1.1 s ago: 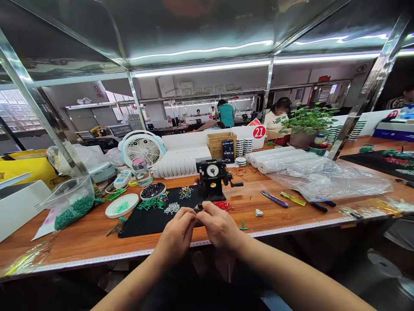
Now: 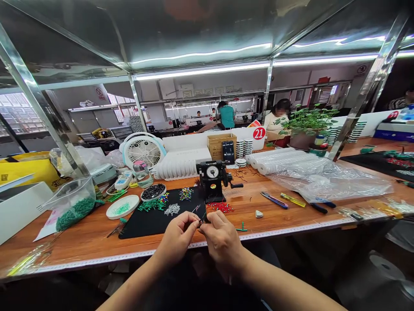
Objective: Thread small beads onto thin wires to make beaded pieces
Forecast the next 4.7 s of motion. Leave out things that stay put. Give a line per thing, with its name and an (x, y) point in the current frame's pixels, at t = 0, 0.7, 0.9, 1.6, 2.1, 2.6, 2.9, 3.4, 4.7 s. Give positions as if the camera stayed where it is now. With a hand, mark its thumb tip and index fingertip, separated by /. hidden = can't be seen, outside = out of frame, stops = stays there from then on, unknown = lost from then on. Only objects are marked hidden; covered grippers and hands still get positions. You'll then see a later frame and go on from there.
thin wire with small beads: (201, 222) (210, 212) (209, 212) (209, 220) (211, 218) (210, 218) (209, 217) (209, 216) (211, 221)
left hand: (199, 221)/(200, 226) (208, 213)/(212, 215) (209, 215)/(211, 215) (214, 223)/(215, 226) (212, 219)/(213, 223) (212, 219)/(214, 223) (210, 219)/(213, 221) (208, 216)/(208, 220) (210, 220)/(211, 223)
right hand: (207, 230)/(200, 232) (211, 206)/(212, 213) (210, 207)/(211, 213) (212, 222)/(213, 222) (210, 214)/(214, 217) (211, 216)/(212, 220) (212, 211)/(212, 213) (211, 214)/(212, 217) (212, 225)/(216, 226)

